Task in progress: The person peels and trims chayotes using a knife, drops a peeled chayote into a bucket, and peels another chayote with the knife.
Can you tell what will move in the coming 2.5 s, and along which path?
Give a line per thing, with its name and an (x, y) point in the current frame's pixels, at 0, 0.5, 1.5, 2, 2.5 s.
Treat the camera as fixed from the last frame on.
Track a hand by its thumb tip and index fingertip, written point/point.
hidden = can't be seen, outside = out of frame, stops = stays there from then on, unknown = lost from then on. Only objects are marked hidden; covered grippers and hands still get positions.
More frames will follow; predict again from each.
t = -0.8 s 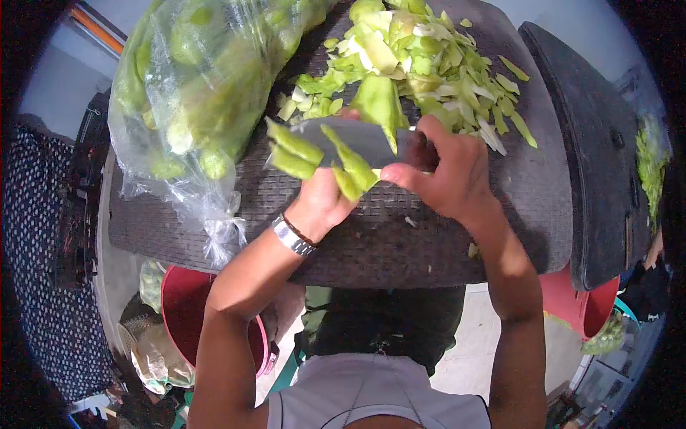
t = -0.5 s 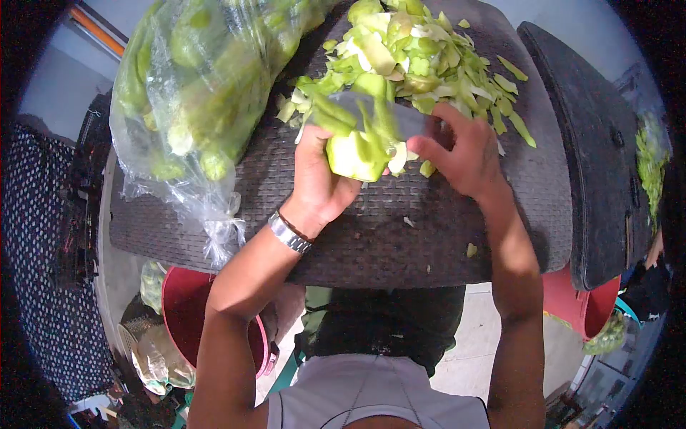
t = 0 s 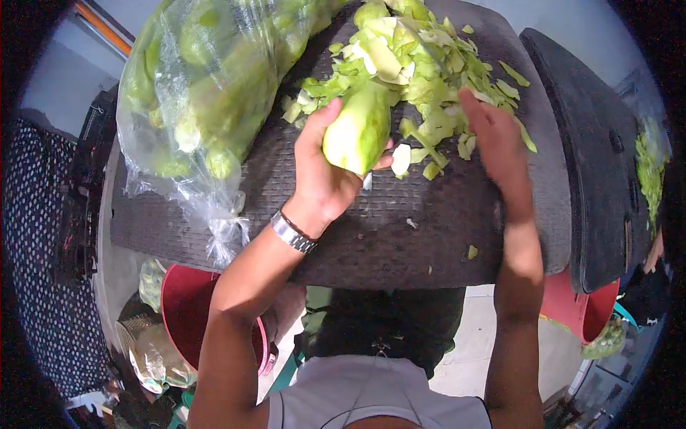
partly peeled green chayote: (359, 129) (362, 127) (377, 123) (386, 139) (377, 123)
wide-bladed kitchen knife: (445, 73) (362, 163) (373, 159) (416, 82) (366, 154)
left hand: (329, 100)/(371, 105) (331, 101)/(376, 110) (347, 107)/(391, 113) (355, 113)/(390, 115) (340, 118)/(362, 113)
right hand: (453, 99)/(468, 124) (366, 195)/(417, 165) (367, 197)/(423, 164) (424, 118)/(450, 130) (375, 188)/(425, 152)

